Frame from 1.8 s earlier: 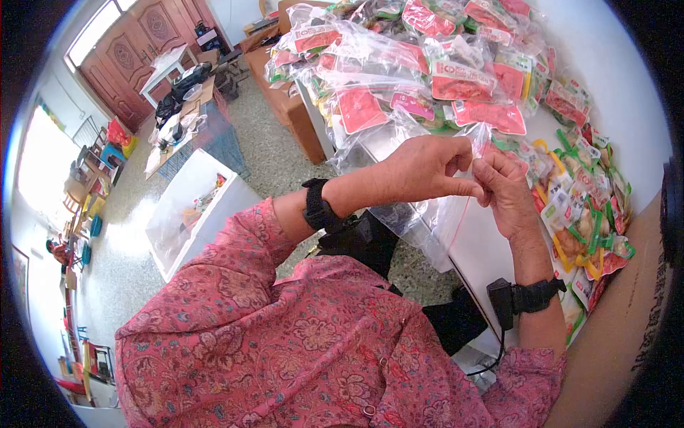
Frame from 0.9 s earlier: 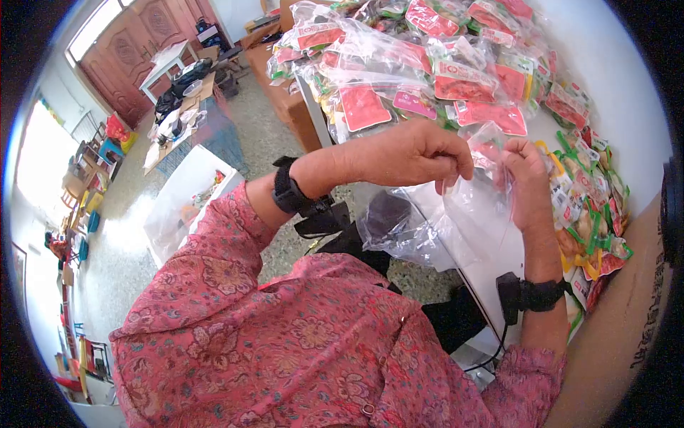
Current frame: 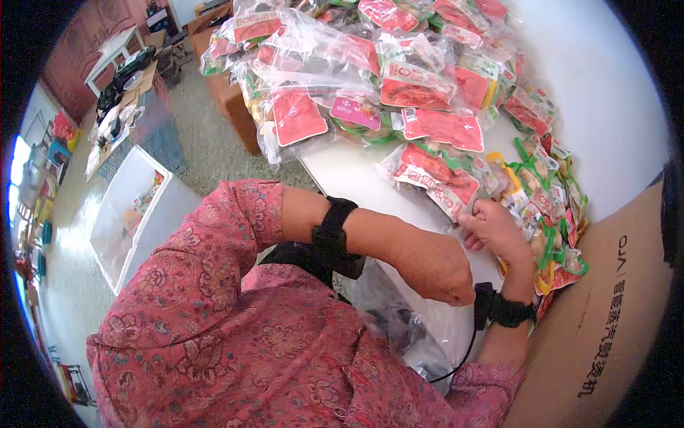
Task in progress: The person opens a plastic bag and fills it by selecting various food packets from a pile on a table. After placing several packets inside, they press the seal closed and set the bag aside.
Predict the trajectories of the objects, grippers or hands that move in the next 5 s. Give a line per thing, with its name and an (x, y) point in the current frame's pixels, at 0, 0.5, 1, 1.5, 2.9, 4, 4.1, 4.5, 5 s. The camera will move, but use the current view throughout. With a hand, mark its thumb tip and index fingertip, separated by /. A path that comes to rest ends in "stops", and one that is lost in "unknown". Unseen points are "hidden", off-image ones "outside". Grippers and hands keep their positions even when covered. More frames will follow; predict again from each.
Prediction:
clear zip plastic bag: (411, 321) (419, 299) (437, 300) (438, 308) (450, 296) (452, 293) (452, 294) (444, 292) (444, 293)
green-edged packet of brownish food: (547, 241) (547, 241) (547, 241) (547, 241) (533, 209) (531, 203) (530, 205) (530, 238) (535, 226)
left hand: (449, 301)/(448, 294) (453, 276)/(451, 271) (494, 261)/(502, 271) (493, 266)/(497, 267) (519, 227)/(517, 225) (515, 205)/(515, 218) (513, 206)/(512, 222) (517, 222)/(515, 244) (517, 236)/(518, 237)
right hand: (462, 218)/(470, 224) (438, 194)/(445, 200) (560, 209)/(559, 207) (521, 245)/(551, 208) (550, 218)/(548, 205) (538, 221)/(537, 202) (541, 223)/(539, 206) (531, 237)/(537, 205) (549, 223)/(549, 211)

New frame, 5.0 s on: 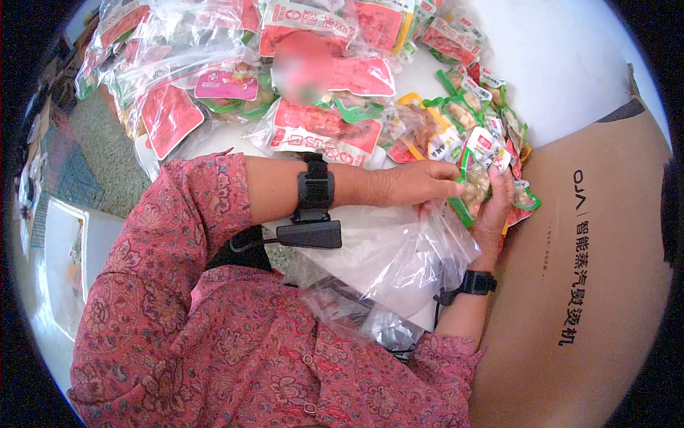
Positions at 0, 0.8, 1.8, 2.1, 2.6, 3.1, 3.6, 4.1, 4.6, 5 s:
clear zip plastic bag: (387, 270) (423, 262) (389, 260) (403, 269) (392, 247) (391, 268) (392, 271) (393, 266) (391, 265) (402, 258)
green-edged packet of brownish food: (479, 173) (502, 161) (390, 228) (416, 256) (365, 260) (367, 262) (372, 262) (376, 260) (376, 257) (379, 254)
yellow-edged packet of brown meat: (427, 128) (427, 128) (427, 128) (427, 128) (427, 128) (427, 128) (427, 128) (427, 128) (430, 131) (498, 175)
left hand: (460, 193)/(460, 190) (447, 195)/(455, 188) (460, 188)/(462, 179) (465, 179)/(468, 170) (470, 155)/(467, 155) (444, 226)/(449, 223) (438, 248)/(453, 238) (447, 234)/(446, 228) (461, 219)/(452, 224) (449, 131)/(467, 188)
right hand: (495, 169)/(493, 153) (521, 173)/(519, 160) (435, 208)/(436, 186) (468, 206)/(468, 196) (451, 220)/(444, 214) (446, 197)/(439, 200) (452, 183)/(451, 188) (453, 140)/(463, 118) (454, 138)/(461, 131) (515, 171)/(513, 173)

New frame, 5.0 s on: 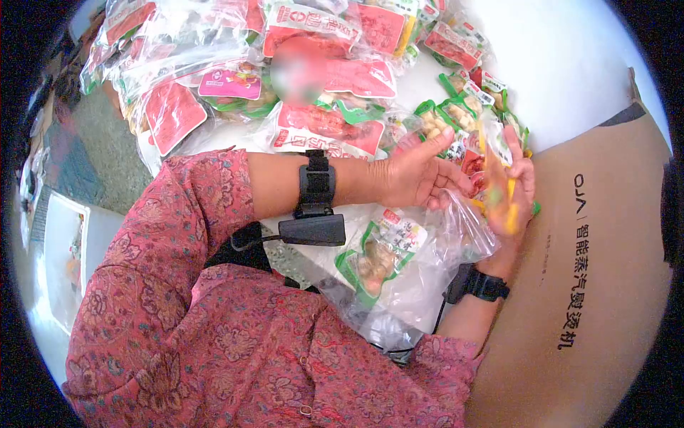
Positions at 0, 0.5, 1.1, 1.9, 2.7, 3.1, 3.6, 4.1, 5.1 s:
clear zip plastic bag: (402, 259) (393, 265) (393, 263) (394, 263) (395, 263) (395, 266) (393, 260) (405, 261) (398, 229)
green-edged packet of brownish food: (379, 255) (377, 256) (377, 255) (377, 256) (376, 257) (375, 260) (378, 259) (383, 267) (351, 263)
yellow-edged packet of brown meat: (498, 174) (467, 188) (470, 193) (478, 183) (484, 187) (481, 184) (503, 189) (504, 192) (373, 247)
left hand: (450, 134)/(468, 190) (457, 180)/(458, 181) (462, 180)/(461, 190) (457, 188)/(459, 196) (457, 177)/(463, 192) (451, 211)/(455, 214) (451, 205)/(460, 204) (490, 191)/(495, 182) (503, 169)/(498, 160)
right hand: (515, 173)/(513, 175) (493, 168)/(481, 147) (502, 169)/(485, 154) (514, 169)/(499, 148) (521, 171)/(498, 137) (507, 170)/(506, 151) (525, 174)/(525, 162) (520, 167)/(519, 153) (486, 220)/(480, 202)

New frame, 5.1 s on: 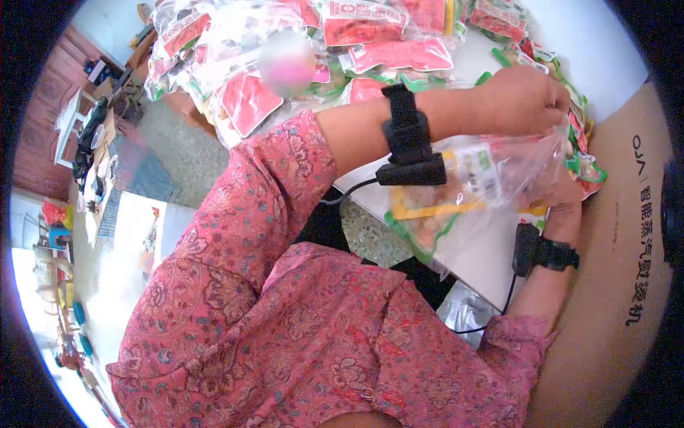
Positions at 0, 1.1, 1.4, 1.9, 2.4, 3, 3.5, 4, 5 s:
clear zip plastic bag: (470, 190) (474, 219) (467, 212) (467, 209) (472, 213) (473, 214) (473, 217) (470, 226) (474, 226)
green-edged packet of brownish food: (427, 227) (437, 253) (441, 253) (441, 252) (444, 255) (444, 261) (446, 263) (451, 269) (451, 269)
yellow-edged packet of brown meat: (444, 184) (456, 213) (455, 210) (457, 206) (456, 212) (459, 216) (461, 220) (464, 228) (459, 222)
green-edged packet of white food: hidden hidden hidden hidden hidden hidden (521, 51) (540, 62) (536, 128)
left hand: (558, 121)/(553, 114) (532, 160)/(537, 161) (525, 144)/(524, 150) (522, 135)/(519, 141) (526, 150)/(524, 156) (528, 149)/(523, 153) (524, 156)/(531, 144) (524, 178)/(529, 161) (521, 142)/(527, 140)
right hand: (554, 183)/(547, 167) (515, 167)/(511, 156) (516, 168)/(510, 157) (521, 166)/(508, 149) (522, 155)/(510, 156) (527, 165)/(516, 162) (547, 111)/(542, 109) (534, 70)/(545, 60) (558, 131)/(545, 117)

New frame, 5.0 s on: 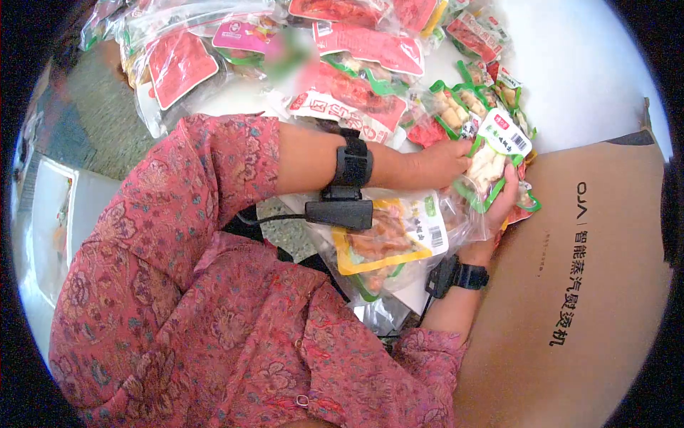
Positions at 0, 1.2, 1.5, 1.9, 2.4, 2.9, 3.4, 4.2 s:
clear zip plastic bag: (404, 238) (399, 238) (399, 237) (400, 237) (388, 238) (393, 236) (394, 237) (405, 240)
green-edged packet of white food: (493, 158) (489, 159) (490, 158) (493, 161) (502, 175) (497, 176) (493, 176) (460, 198)
left hand: (471, 165)/(476, 164) (468, 169)/(479, 163) (465, 171)/(478, 166) (472, 170)/(476, 169) (475, 185)/(468, 192) (471, 188)/(478, 177) (465, 183)/(479, 172) (496, 213)/(503, 188)
right hand: (511, 165)/(501, 147) (512, 166)/(491, 143) (513, 168)/(494, 145) (516, 171)/(498, 149) (507, 185)/(497, 147) (514, 173)/(506, 163) (517, 174)/(507, 160) (512, 183)/(507, 164)

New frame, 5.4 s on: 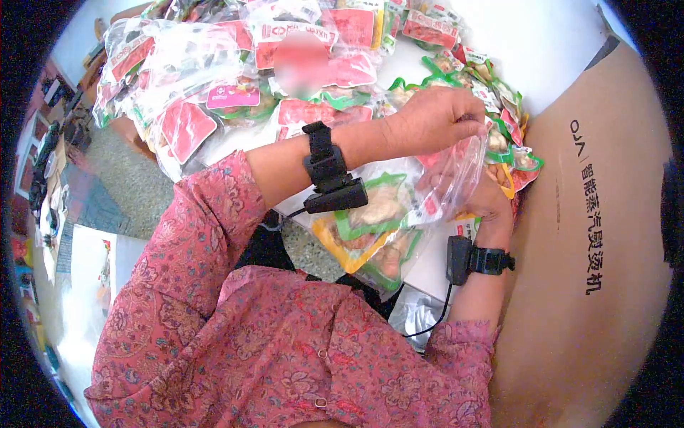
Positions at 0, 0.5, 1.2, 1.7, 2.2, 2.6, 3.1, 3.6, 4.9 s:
clear zip plastic bag: (398, 214) (402, 223) (405, 226) (396, 228) (395, 229) (394, 228) (394, 229) (393, 228) (395, 222)
green-edged packet of brownish food: (390, 260) (397, 264) (402, 269) stops
yellow-edged packet of brown meat: (358, 233) (366, 244) (371, 255) stops
green-edged packet of white food: (387, 205) (383, 221) (384, 230) (381, 230) (380, 231) (380, 230) (380, 231) (380, 231) (378, 223)
red and white snack packet: (453, 110) (453, 110) (494, 93) (467, 114) (464, 117) (460, 118) (460, 117) (460, 118) (466, 168)
left hand: (482, 128)/(472, 123) (463, 155)/(463, 151) (462, 158)/(456, 160) (453, 130)/(454, 137) (447, 130)/(451, 133) (452, 136)/(454, 135) (451, 138)/(455, 134) (451, 135)/(450, 141) (454, 141)/(464, 119)
right hand: (436, 179)/(432, 176) (493, 137)/(485, 134) (504, 98)/(505, 93) (483, 113)/(475, 97) (481, 120)/(469, 108) (477, 119)/(461, 106) unknown

